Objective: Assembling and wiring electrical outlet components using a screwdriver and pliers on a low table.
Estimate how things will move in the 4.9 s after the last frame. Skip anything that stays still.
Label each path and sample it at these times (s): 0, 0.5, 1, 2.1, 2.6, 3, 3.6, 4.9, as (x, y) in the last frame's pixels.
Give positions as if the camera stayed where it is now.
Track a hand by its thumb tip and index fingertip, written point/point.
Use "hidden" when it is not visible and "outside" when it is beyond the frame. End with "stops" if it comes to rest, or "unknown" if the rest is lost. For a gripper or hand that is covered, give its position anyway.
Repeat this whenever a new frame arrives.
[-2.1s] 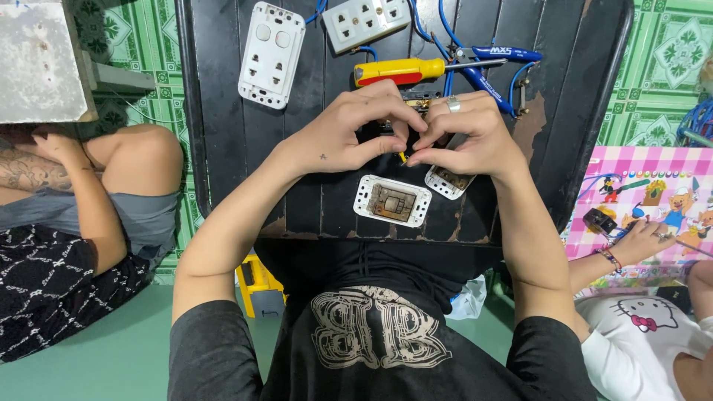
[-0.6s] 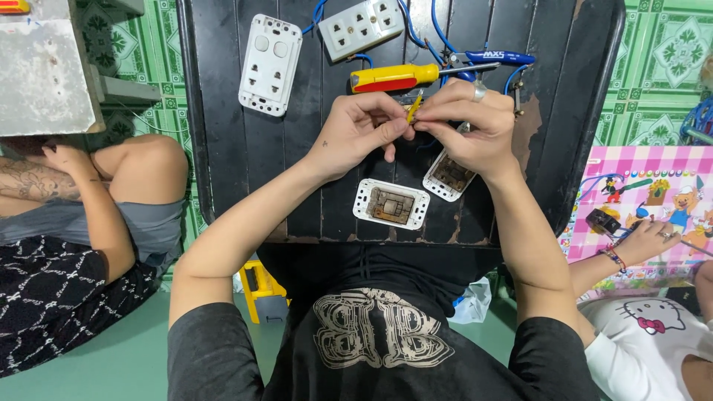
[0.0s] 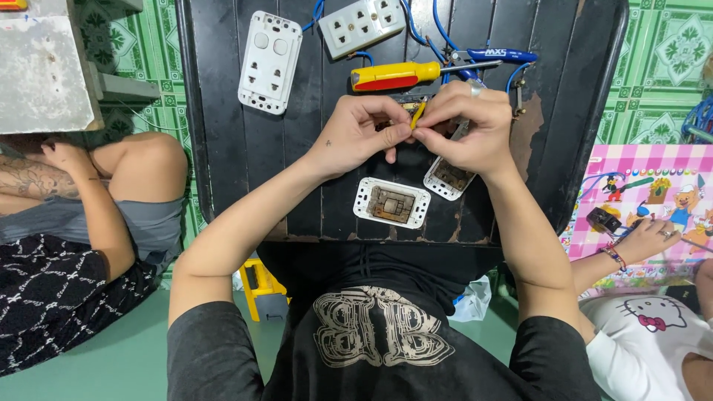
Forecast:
short yellow wire: (418, 115) (415, 126) (413, 134) (412, 123) (410, 124) (410, 124) (410, 117) (414, 121)
left hand: (410, 126)/(415, 123) (410, 137)/(415, 140) (408, 146)/(411, 148) (406, 135)/(409, 137) (403, 137)/(406, 138) (404, 138)/(405, 139) (402, 129)/(405, 130) (403, 134)/(407, 133)
right hand: (407, 125)/(416, 128) (402, 138)/(416, 142) (402, 147)/(414, 146) (401, 134)/(411, 137) (400, 133)/(411, 138) (401, 133)/(410, 136) (401, 126)/(410, 129) (404, 130)/(413, 134)

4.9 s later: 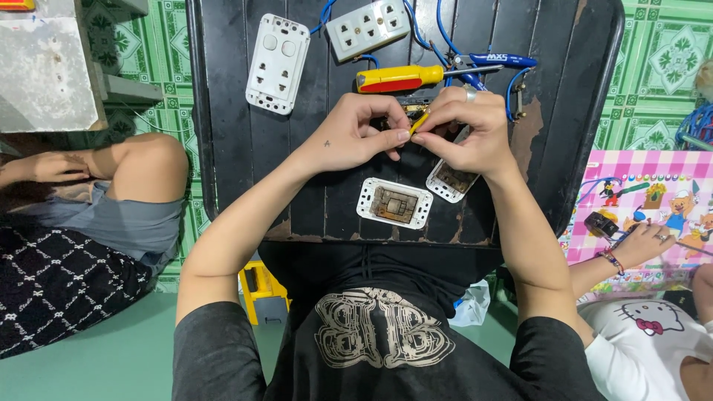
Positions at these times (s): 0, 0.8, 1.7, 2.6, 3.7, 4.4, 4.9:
right hand: (409, 130)/(418, 135) (408, 128)/(416, 131) (409, 123)/(420, 124) (408, 128)/(421, 127) (408, 133)/(419, 135) (408, 135)/(421, 137) (442, 97)/(444, 97)

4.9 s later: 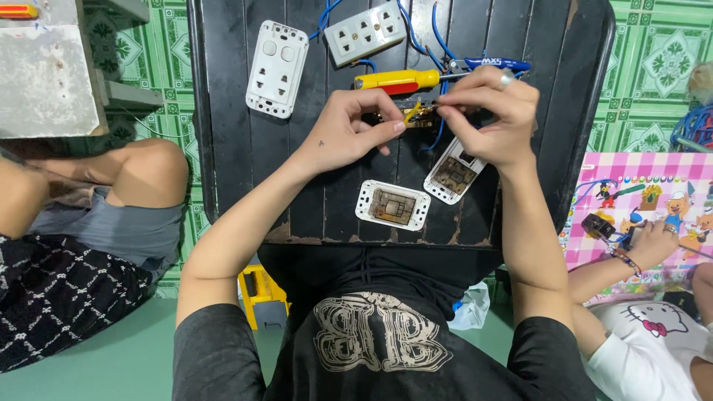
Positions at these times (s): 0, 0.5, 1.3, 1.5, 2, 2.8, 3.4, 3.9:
black outlet mechanism with brass contacts: (410, 117) (410, 117) (410, 117) (410, 117) (398, 122) (394, 125) (396, 119) (393, 117)
left hand: (405, 126)/(403, 126) (406, 120)/(406, 118) (417, 122)/(415, 122) (416, 119)/(412, 124) (412, 124)/(418, 108) (394, 137)/(397, 109) (401, 130)/(407, 103) (407, 119)/(409, 107)
right hand: (438, 101)/(441, 101) (437, 92)/(443, 88) (419, 115)/(423, 111) (415, 122)/(419, 116) (419, 119)/(423, 115) (413, 114)/(419, 110) (411, 121)/(412, 115) (407, 119)/(407, 113)

